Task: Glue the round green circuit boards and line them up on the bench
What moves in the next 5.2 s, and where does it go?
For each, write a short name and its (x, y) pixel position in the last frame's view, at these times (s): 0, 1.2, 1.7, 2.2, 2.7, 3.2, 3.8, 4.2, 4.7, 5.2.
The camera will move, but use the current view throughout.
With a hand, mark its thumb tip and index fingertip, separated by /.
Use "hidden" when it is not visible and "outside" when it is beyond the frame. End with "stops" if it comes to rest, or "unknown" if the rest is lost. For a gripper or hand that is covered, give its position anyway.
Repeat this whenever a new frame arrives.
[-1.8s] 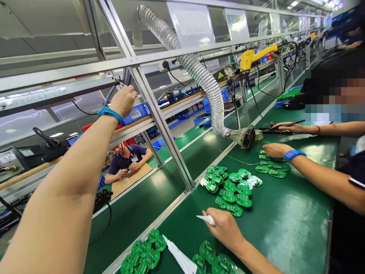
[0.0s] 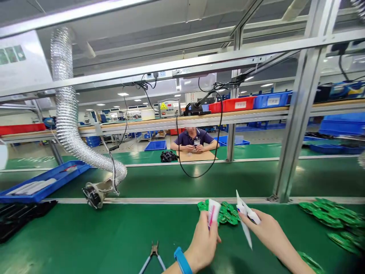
white glue tube with nozzle: (251, 214) hidden hidden (191, 241) (194, 236) (193, 232) (193, 227) (198, 224) (195, 230) (187, 222)
blue-handled cutters: (154, 255) (154, 255) (154, 255) (154, 255) outside (157, 265) (139, 252) (174, 228) (180, 243) (173, 236)

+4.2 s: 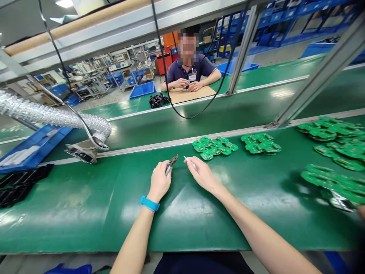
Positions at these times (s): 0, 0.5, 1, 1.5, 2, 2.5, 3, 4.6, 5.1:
white glue tube with nozzle: (192, 163) (189, 168) (180, 163) (169, 162) (172, 165) (173, 164) (180, 157) hidden hidden
blue-handled cutters: (171, 164) (174, 172) (167, 170) (160, 166) (159, 168) (159, 169) (155, 165) (19, 62) hidden
left hand: (169, 167)/(171, 164) (174, 176)/(176, 166) (172, 172)/(167, 177) (160, 166)/(157, 175) (161, 170)/(157, 175) (160, 170)/(156, 175) (156, 167)/(154, 172) (39, 69)/(26, 61) (38, 5)/(22, 26)
right hand: (188, 162)/(183, 163) (183, 167)/(180, 169) (175, 163)/(172, 166) (165, 161)/(165, 168) (166, 163)/(169, 170) (167, 161)/(171, 169) (172, 155)/(174, 161) unknown

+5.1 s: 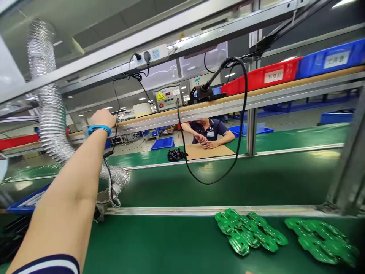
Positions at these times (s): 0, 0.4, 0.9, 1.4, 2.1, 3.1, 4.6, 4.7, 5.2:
panel of round green circuit boards: (235, 231) (235, 231) (235, 231) (235, 227) outside outside outside outside (210, 267)

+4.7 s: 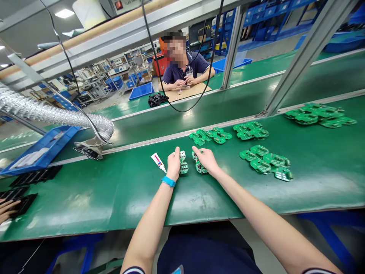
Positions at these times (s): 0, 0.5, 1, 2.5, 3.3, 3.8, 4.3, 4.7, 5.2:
panel of round green circuit boards: (190, 162) (182, 157) hidden hidden hidden hidden hidden hidden hidden
panel of round green circuit boards: (200, 137) (200, 137) (200, 137) (204, 136) (200, 143) (198, 146) (196, 145) (190, 142) hidden
left hand: (180, 146)/(180, 159) (179, 150)/(180, 153) (188, 163)/(180, 168) (203, 144)/(199, 138) (196, 140)/(197, 141) (190, 138)/(193, 146) (196, 149)/(192, 150) (186, 138)/(186, 138) (181, 139)/(179, 134)
right hand: (191, 146)/(198, 158) (185, 153)/(185, 156) (191, 169)/(194, 174) (212, 142)/(210, 143) (202, 136)/(202, 140) (201, 136)/(200, 143) (194, 141)/(196, 138) (187, 139)/(190, 139) (188, 143)/(192, 140)

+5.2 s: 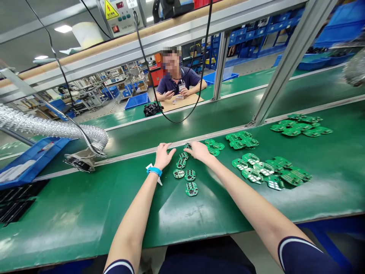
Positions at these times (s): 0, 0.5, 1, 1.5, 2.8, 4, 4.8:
panel of round green circuit boards: (214, 147) (214, 147) (214, 147) (219, 144) (207, 169) (225, 165) (232, 161)
round green circuit board: hidden (180, 153) (176, 150) (167, 153) stops
round green circuit board: (188, 147) (191, 152) (192, 151) stops
left hand: (176, 149)/(174, 143) (186, 145)/(186, 149) (180, 147)/(178, 147) (194, 143)/(192, 146) unknown
right hand: (183, 152)/(187, 149) (186, 152)/(185, 154) (187, 154)/(188, 153) (201, 147)/(204, 138) (204, 181)/(195, 175) (214, 159)/(214, 160) (227, 150)/(224, 164)

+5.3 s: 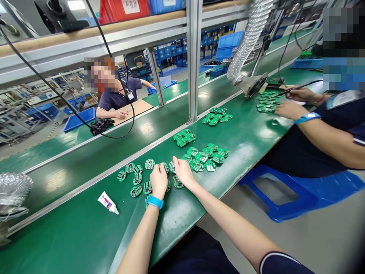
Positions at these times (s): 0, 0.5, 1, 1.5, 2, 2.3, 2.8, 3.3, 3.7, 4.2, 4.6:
panel of round green circuit boards: (193, 158) (193, 158) (193, 158) (193, 158) (193, 158) (193, 158) (197, 150) (191, 134) (188, 135) (190, 135) (192, 132)
panel of round green circuit boards: (216, 153) (216, 153) (216, 153) (216, 153) (216, 153) (216, 149) (214, 150) (216, 150) (218, 149) (220, 147) (212, 150)
left hand: (163, 163)/(164, 172) (166, 164)/(160, 167) (178, 146)/(176, 143) (191, 142)/(186, 126) (193, 143)/(191, 126) (204, 142)/(197, 126) (201, 154)/(196, 136) (195, 141)/(194, 124) (191, 136)/(185, 129) (192, 135)/(185, 126) (216, 147)/(211, 144)
right hand: (172, 156)/(175, 168) (170, 161)/(174, 163) (175, 160)/(177, 163) (220, 143)/(217, 147) (222, 142)/(220, 142) (216, 145)/(219, 142) (216, 147)/(218, 141) (218, 145)/(220, 140) (221, 143)/(224, 139) (223, 142)/(227, 139) (214, 146)/(222, 138)

